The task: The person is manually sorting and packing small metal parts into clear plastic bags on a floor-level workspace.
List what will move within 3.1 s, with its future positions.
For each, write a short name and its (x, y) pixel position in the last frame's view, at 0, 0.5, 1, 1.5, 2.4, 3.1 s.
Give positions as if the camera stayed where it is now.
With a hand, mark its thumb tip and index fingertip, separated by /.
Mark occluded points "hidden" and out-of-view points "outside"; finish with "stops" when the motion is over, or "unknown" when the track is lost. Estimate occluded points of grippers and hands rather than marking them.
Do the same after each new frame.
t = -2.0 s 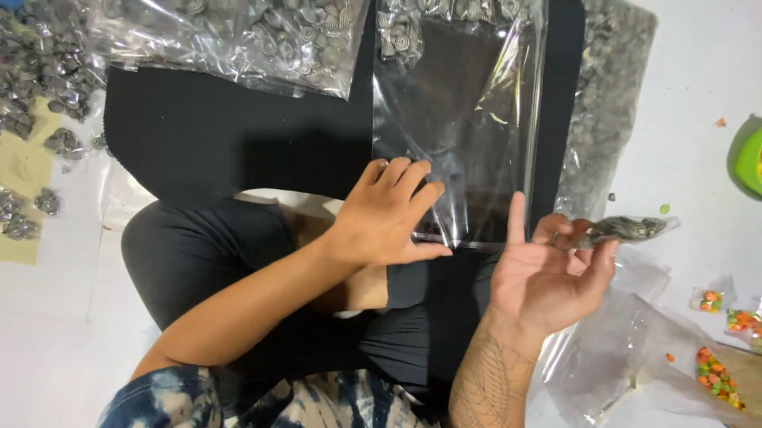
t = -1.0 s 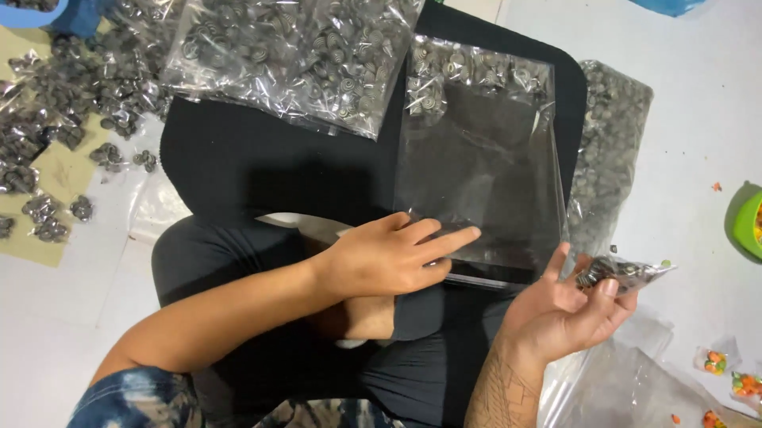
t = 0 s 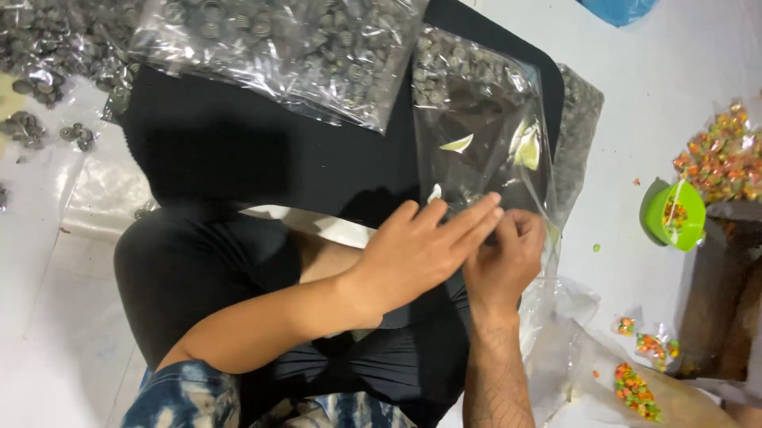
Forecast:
large clear plastic bag, partly filled: (486, 140) (450, 127) (449, 127) (456, 126) (460, 138) (465, 143)
small packet of gray spiral pieces: (491, 212) (464, 147) (462, 96) (468, 91) (478, 101) (472, 97)
left hand: (455, 232)/(491, 202) (454, 226)/(487, 201) (459, 227)/(487, 201) (464, 235)/(490, 212) (460, 248)/(487, 221) (457, 253)/(485, 224)
right hand: (475, 223)/(486, 217) (465, 168)/(475, 155) (441, 150)/(458, 108) (446, 145)/(453, 108) (461, 162)/(483, 128) (450, 151)/(467, 113)

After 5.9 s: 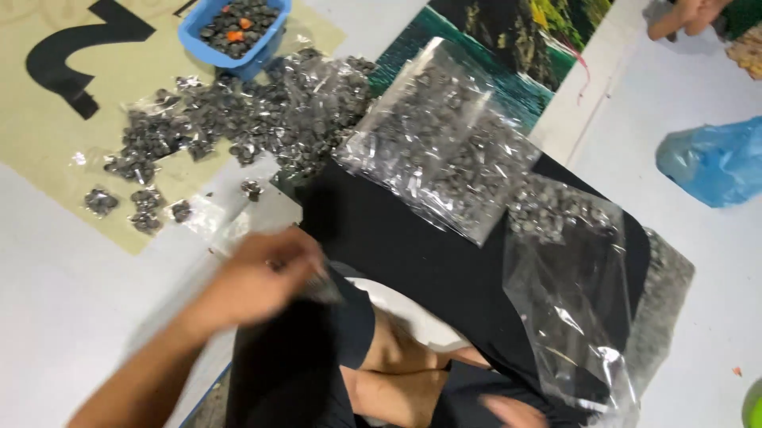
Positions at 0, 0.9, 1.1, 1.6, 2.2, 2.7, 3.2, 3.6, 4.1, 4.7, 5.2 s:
large clear plastic bag, partly filled: (567, 285) (567, 285) (567, 285) (567, 285) (567, 285) (567, 285) (567, 285) (567, 285) (571, 285) (550, 272) (568, 279)
small packet of gray spiral pieces: (312, 281) (469, 383) (467, 379) (467, 369) (502, 340) (533, 384) outside outside outside (587, 384) (574, 389)
left hand: (310, 268)/(315, 270) (465, 384)/(475, 374) (461, 377)/(472, 374) (460, 366)/(470, 360) (475, 353)/(485, 324) (519, 400)/(537, 374) outside outside (565, 342)/(570, 333) (521, 361)/(516, 344) (543, 331)/(556, 324)
right hand: (478, 412)/(469, 397) (479, 371)/(472, 363) (479, 370)/(475, 362) (472, 368)/(472, 365) (486, 353)/(498, 332) (502, 398)/(513, 380) outside/(534, 420) outside outside (597, 398)/(603, 385) (586, 408)/(593, 389)

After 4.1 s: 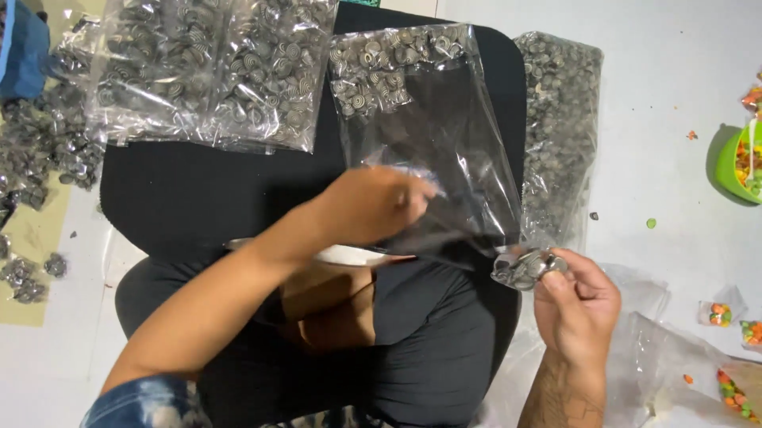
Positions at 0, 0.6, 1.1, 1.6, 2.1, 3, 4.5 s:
large clear plastic bag, partly filled: (423, 137) (412, 130) (409, 133) (414, 129) (415, 116) (457, 146) (420, 115)
small packet of gray spiral pieces: (525, 267) (471, 231) (465, 248) (449, 250) (449, 217) (444, 147) (337, 53)
left hand: (418, 209)/(429, 194) (406, 243)/(395, 229) (387, 211)/(393, 197) (397, 217)/(410, 183) (395, 221)/(420, 184) (439, 227)/(455, 207) (412, 239)/(438, 208)
right hand: (547, 277)/(554, 252) (499, 240)/(505, 223) (499, 252)/(503, 229) (499, 248)/(496, 236) (514, 244)/(507, 213) (488, 185)/(496, 139) (412, 110)/(416, 65)

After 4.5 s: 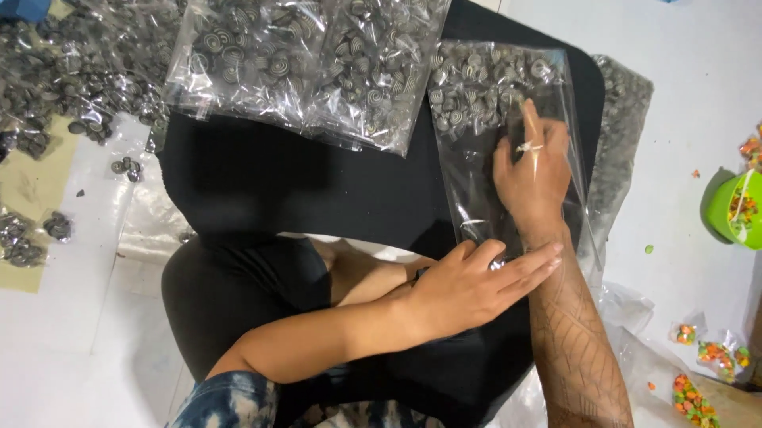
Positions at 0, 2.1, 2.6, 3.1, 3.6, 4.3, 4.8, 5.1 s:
large clear plastic bag, partly filled: (506, 152) (520, 144) stops
small packet of gray spiral pieces: (513, 102) hidden hidden hidden (531, 126) stops
small packet of gray spiral pieces: (31, 143) (35, 136) outside (262, 254) (418, 314) (439, 300) (440, 323) (470, 352)
left hand: (517, 281)/(554, 260) (47, 152)/(7, 130) outside (216, 284)/(209, 270) (397, 335)/(396, 327) (431, 346)/(430, 337) (440, 342)/(432, 313) (476, 384)/(490, 378)

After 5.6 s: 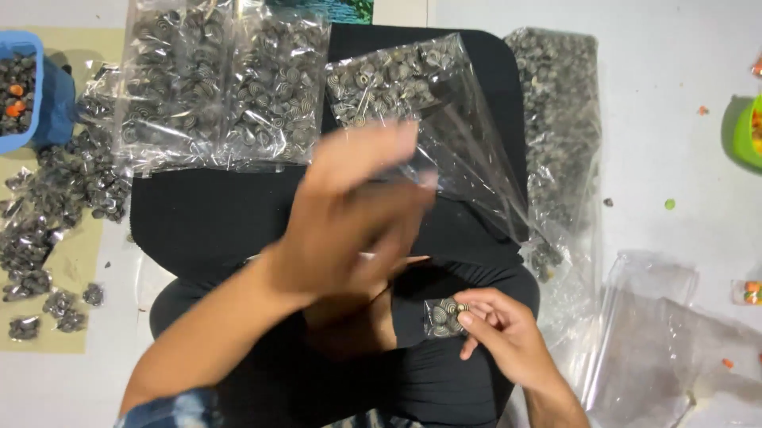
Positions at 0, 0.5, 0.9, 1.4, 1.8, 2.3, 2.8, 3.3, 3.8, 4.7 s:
large clear plastic bag, partly filled: (426, 128) (434, 146) (428, 160) (433, 159) (442, 156) (444, 148) (441, 141) (435, 135) (441, 131) (444, 131)
small packet of gray spiral pieces: (445, 317) (478, 318) (506, 277) (488, 256) (435, 235) (413, 195) (414, 181) (423, 107) (440, 84) (440, 89)
left hand: (419, 213)/(435, 185) (427, 203)/(428, 215) (434, 257)/(422, 219) (414, 237)/(422, 231) (416, 225)/(425, 207) (414, 228)/(433, 201) (415, 224)/(428, 196) (419, 224)/(433, 192) (425, 225)/(440, 196) (428, 227)/(440, 199)
right hand: (462, 320)/(453, 302) (489, 335)/(484, 322) (528, 306)/(523, 282) (524, 288)/(520, 259) (489, 267)/(486, 237) (472, 243)/(495, 195) (470, 226)/(488, 179) (456, 148)/(479, 100) (475, 116)/(487, 73) (467, 107)/(475, 84)

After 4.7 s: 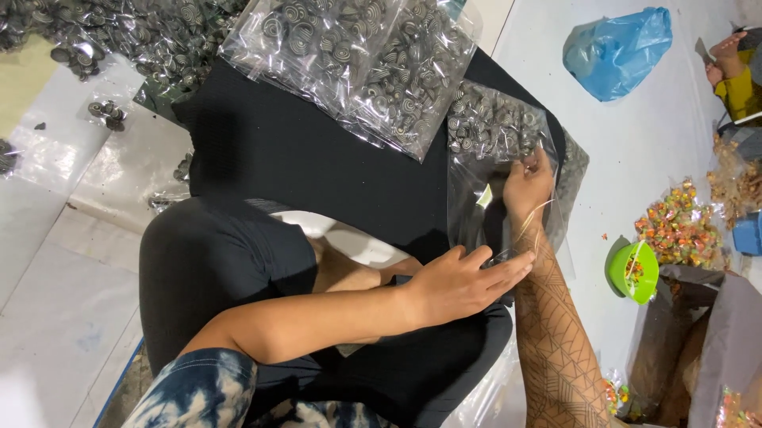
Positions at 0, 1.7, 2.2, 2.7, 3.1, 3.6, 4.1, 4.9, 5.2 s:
large clear plastic bag, partly filled: (500, 178) (523, 230) (530, 234) (497, 226) (511, 245) (504, 272) (474, 269) (504, 221) (502, 203)
small packet of gray spiral pieces: (532, 147) (583, 199) (583, 199) (583, 199) (583, 199) (583, 199) (583, 199) hidden hidden
left hand: (500, 275)/(528, 258) (473, 325)/(511, 311) (449, 307)/(455, 306) (450, 308)/(462, 306) (455, 313)/(475, 319) (439, 335)/(460, 327) (413, 231)/(448, 217) (471, 206)/(448, 199) (469, 156)/(474, 160)

